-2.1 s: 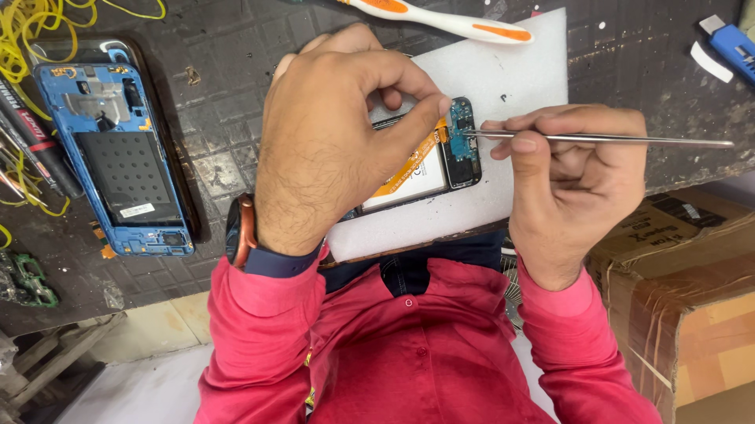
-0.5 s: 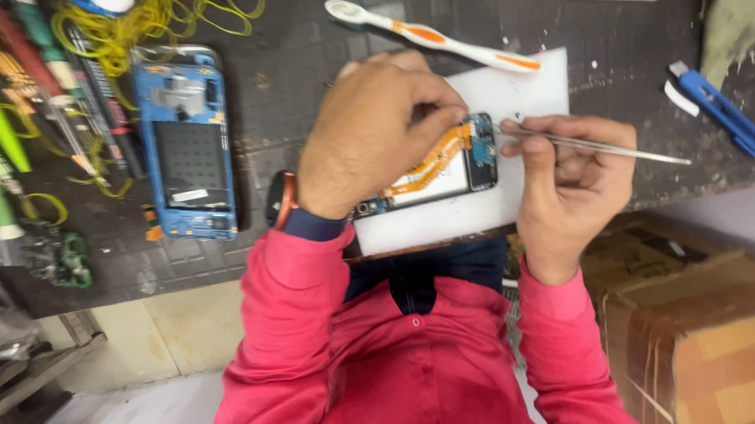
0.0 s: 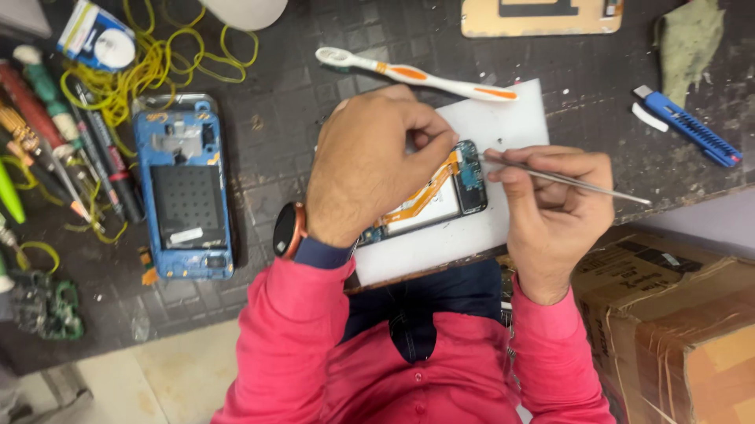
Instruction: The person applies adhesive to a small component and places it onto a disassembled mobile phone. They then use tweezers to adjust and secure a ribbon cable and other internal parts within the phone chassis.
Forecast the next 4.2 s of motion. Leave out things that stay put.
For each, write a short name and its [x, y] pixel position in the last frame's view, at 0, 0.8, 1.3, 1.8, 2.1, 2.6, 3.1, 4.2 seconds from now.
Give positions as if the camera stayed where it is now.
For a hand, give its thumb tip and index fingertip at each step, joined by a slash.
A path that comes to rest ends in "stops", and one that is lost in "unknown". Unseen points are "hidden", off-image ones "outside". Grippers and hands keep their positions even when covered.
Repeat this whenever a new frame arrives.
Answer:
metal tweezers: [565, 180] [558, 185] stops
orange ribbon cable: [422, 197] [428, 197] [426, 200] [419, 208] [416, 210] [416, 212] [415, 213] hidden
left hand: [447, 139]/[438, 138] [462, 139]/[450, 138] [460, 155]/[454, 145] [454, 152]/[447, 145] stops

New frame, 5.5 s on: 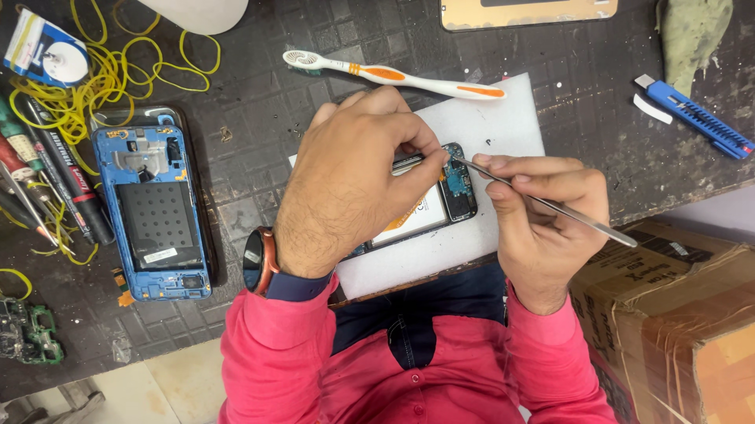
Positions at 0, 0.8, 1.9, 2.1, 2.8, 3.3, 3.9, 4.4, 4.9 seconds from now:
metal tweezers: [546, 203] [559, 198] [554, 171] [553, 172] [552, 174] stops
right hand: [492, 179]/[529, 187] [507, 178]/[545, 172] [498, 163]/[520, 163] [498, 161]/[520, 162] [497, 164]/[519, 162] [493, 163]/[518, 158] [491, 159]/[516, 157] [484, 162]/[506, 162] [490, 161]/[512, 159]

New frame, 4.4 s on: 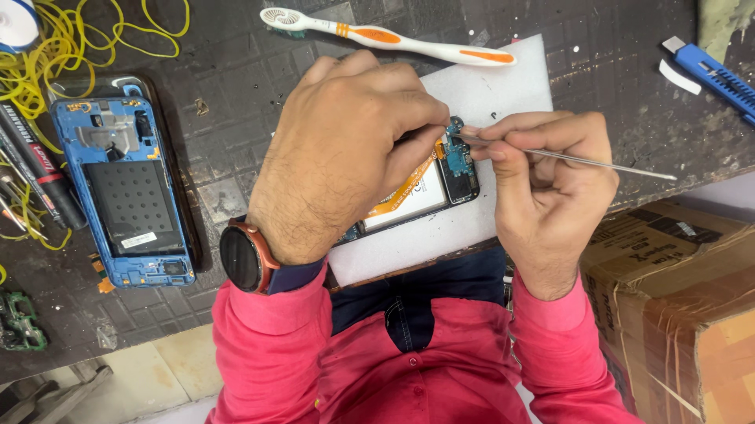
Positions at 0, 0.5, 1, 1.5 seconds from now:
left hand: [440, 134]/[435, 122] [438, 136]/[433, 124] [428, 143]/[433, 124] [409, 120]/[420, 103]

